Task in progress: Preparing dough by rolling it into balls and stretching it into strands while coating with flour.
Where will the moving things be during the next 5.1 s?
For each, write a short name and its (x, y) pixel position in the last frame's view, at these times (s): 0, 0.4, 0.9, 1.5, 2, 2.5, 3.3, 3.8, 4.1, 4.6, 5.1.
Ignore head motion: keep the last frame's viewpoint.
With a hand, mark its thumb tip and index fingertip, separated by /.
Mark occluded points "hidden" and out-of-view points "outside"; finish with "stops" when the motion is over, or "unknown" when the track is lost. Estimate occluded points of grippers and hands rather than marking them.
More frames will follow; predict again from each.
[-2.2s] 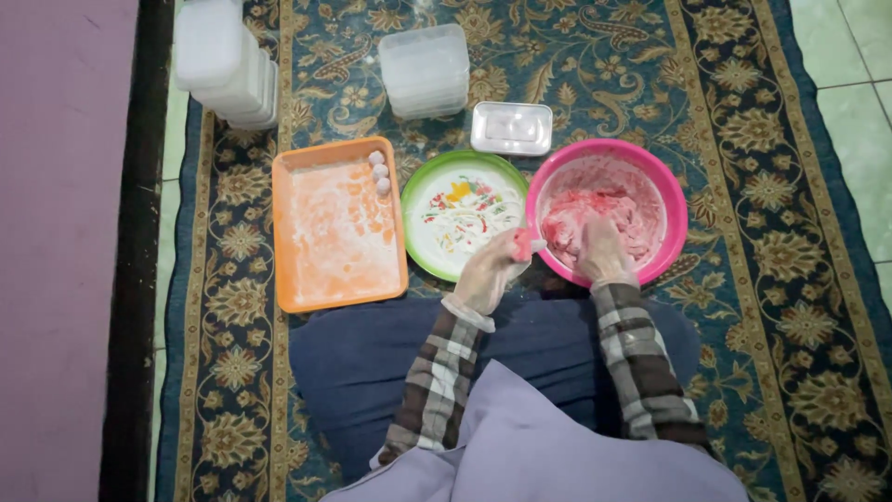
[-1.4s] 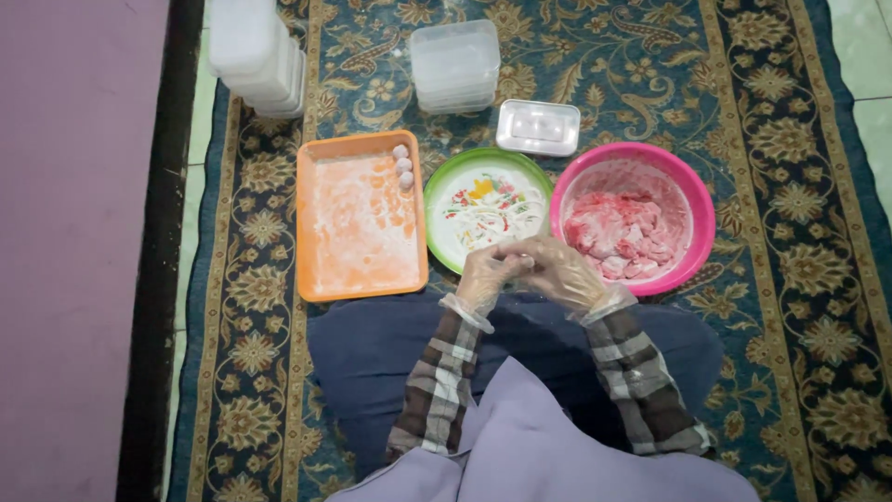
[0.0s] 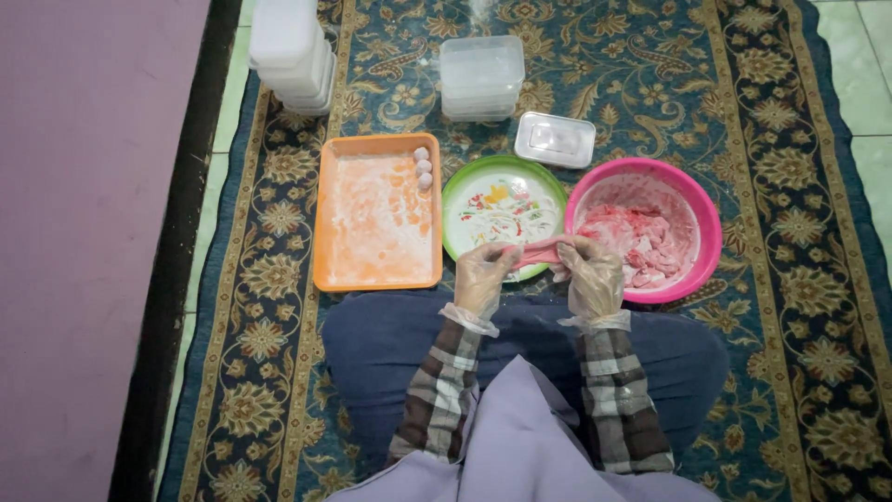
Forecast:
small piece of pink dough: (538, 252) (534, 256) (528, 281) (535, 303) (557, 313) (537, 261) (529, 233) (532, 223) (512, 229) (516, 239) (529, 235)
left hand: (522, 249)/(517, 248) (533, 259)/(525, 250) (528, 278)/(523, 269) (556, 312)/(541, 297) (568, 312)/(559, 298) (552, 267)/(540, 256) (505, 225)/(499, 227) (516, 225)/(515, 220) (514, 228)/(507, 222) (515, 237)/(508, 232) (504, 230)/(499, 225)
right hand: (561, 245)/(562, 239) (562, 261)/(557, 246) (540, 281)/(539, 267) (559, 309)/(551, 294) (574, 325)/(570, 304) (546, 270)/(543, 257) (557, 228)/(555, 222) (554, 231)/(555, 215) (526, 251)/(522, 225) (525, 234)/(525, 226) (559, 233)/(563, 220)

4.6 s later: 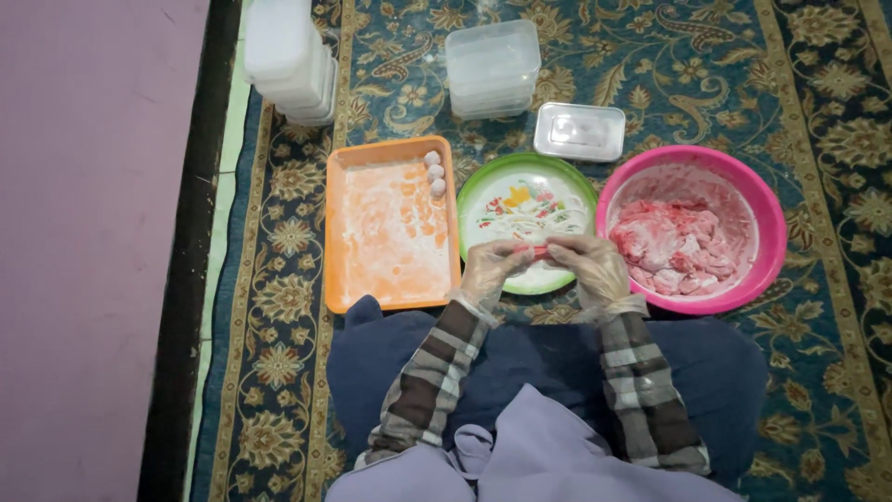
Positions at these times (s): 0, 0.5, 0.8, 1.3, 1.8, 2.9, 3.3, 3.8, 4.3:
small piece of pink dough: (535, 252) (550, 247) (511, 226) (536, 244) (536, 257) (556, 255) (529, 244) (531, 257) (545, 259)
left hand: (534, 250)/(527, 243) (522, 243)/(515, 237) (511, 221)/(505, 214) (534, 245)/(529, 239) (547, 261)/(540, 255) (537, 256)/(531, 248) (542, 249)/(534, 240) (553, 263)/(545, 247) (543, 254)/(537, 251)
right hand: (545, 247)/(545, 238) (585, 243)/(589, 228) (617, 232)/(621, 212) (539, 251)/(540, 235) (527, 261)/(531, 242) (581, 257)/(589, 239) (548, 274)/(540, 244) (530, 265)/(524, 241) (554, 262)/(561, 247)

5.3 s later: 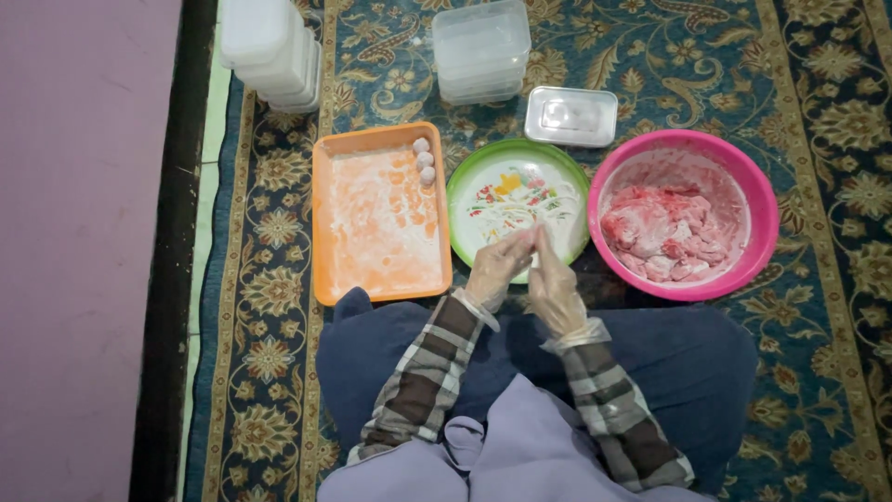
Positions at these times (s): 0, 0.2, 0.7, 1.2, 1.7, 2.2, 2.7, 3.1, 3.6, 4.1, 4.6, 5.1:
small piece of pink dough: (532, 234) (524, 238) (527, 249) (536, 249) (543, 247) (537, 234) (534, 249) (540, 258) (550, 258) (545, 250) (523, 233) (528, 246)
left hand: (533, 244)/(536, 232) (538, 242)/(531, 232) (541, 254)/(533, 246) (535, 250)/(530, 242) (526, 244)/(520, 236) (530, 242)/(524, 232) (541, 247)/(532, 238) (546, 256)/(538, 249) (539, 250)/(529, 244) (523, 246)/(516, 239) (537, 239)/(526, 225) (536, 247)/(529, 240)
right hand: (540, 267)/(543, 223) (544, 265)/(549, 219) (529, 265)/(527, 241) (557, 257)/(558, 237) (571, 256)/(577, 236) (559, 257)/(560, 224) (540, 269)/(547, 222) (544, 265)/(544, 247) (563, 268)/(569, 248) (569, 253)/(578, 234) (538, 270)/(534, 223) (523, 258)/(523, 236)

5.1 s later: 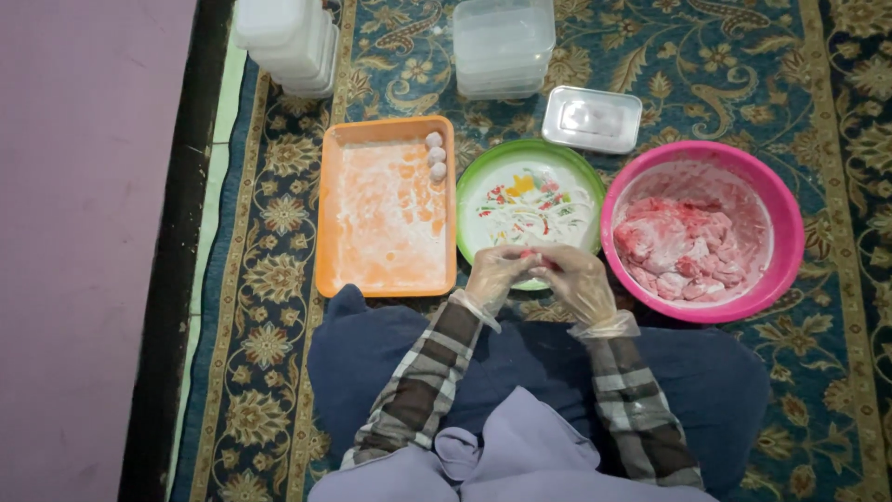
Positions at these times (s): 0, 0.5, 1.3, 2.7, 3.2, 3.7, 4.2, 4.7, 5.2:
small piece of pink dough: (532, 257) (543, 254) (552, 247) (550, 261) (555, 258) (541, 243) (534, 266) (546, 269) (554, 266)
left hand: (540, 258)/(534, 250) (536, 249)/(526, 244) (536, 252)/(529, 242) (546, 263)/(535, 254) (532, 253)/(525, 248) (542, 255)/(537, 240) (553, 272)/(545, 259) (557, 273)/(546, 264) (547, 266)/(539, 257)
right hand: (526, 270)/(528, 247) (555, 258)/(563, 243) (572, 250)/(584, 232) (561, 269)/(563, 253) (577, 262)/(584, 248) (547, 273)/(541, 241) (531, 280)/(533, 255) (552, 279)/(555, 262) (567, 272)/(577, 258)

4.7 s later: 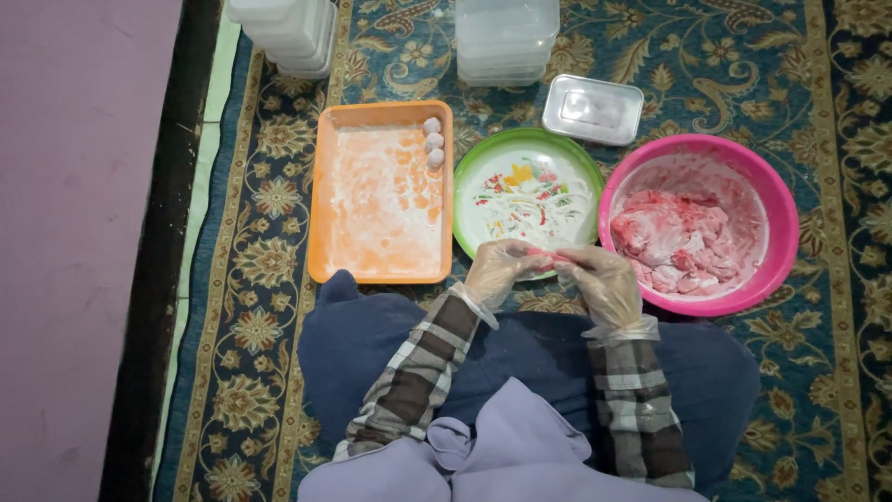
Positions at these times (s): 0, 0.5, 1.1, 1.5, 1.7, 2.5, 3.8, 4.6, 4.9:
small piece of pink dough: (548, 258) (556, 255) (557, 247) (536, 232) (523, 236) (552, 257) (525, 237) (554, 259) (558, 257)
left hand: (558, 263)/(548, 254) (549, 255)/(540, 246) (534, 243)/(523, 235) (539, 243)/(532, 233) (537, 239)/(525, 230) (541, 254)/(535, 249) (536, 247)/(528, 233) (543, 258)/(538, 254) (543, 257)/(538, 253)
right hand: (554, 268)/(557, 252) (569, 262)/(579, 248) (585, 249)/(598, 236) (546, 263)/(545, 226) (545, 267)/(548, 229) (562, 264)/(564, 248) (546, 269)/(535, 243) (555, 261)/(562, 249) (567, 260)/(578, 248)

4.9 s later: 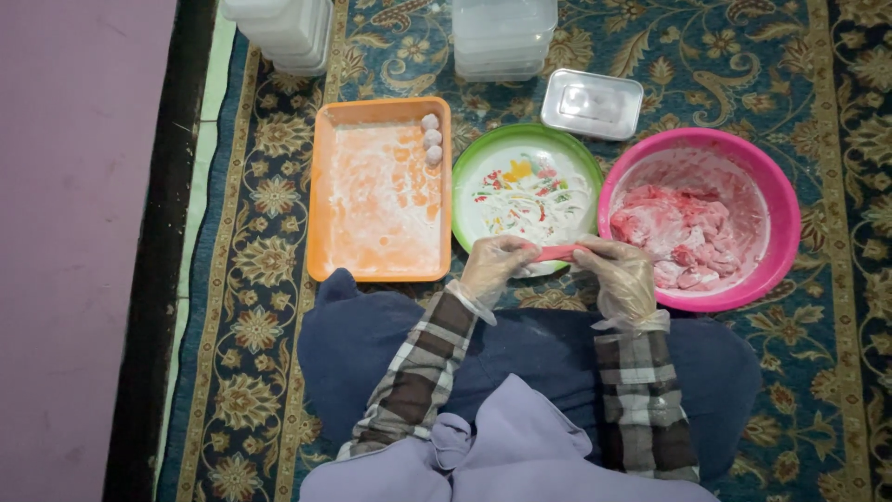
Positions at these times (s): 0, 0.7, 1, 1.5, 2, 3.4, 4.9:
small piece of pink dough: (556, 252) (550, 242) (532, 230) (536, 253) (551, 250) (522, 231) (559, 255)
left hand: (541, 252)/(535, 249) (535, 244)/(527, 238) (534, 234)/(531, 230) (551, 256)/(541, 247) (543, 252)/(536, 244) (536, 239)/(528, 229) (542, 253)/(536, 248)
right hand: (565, 255)/(575, 243) (570, 247)/(579, 230) (539, 262)/(531, 227) (533, 266)/(534, 241) (559, 257)/(565, 242) (539, 259)/(538, 228) (586, 256)/(589, 244)

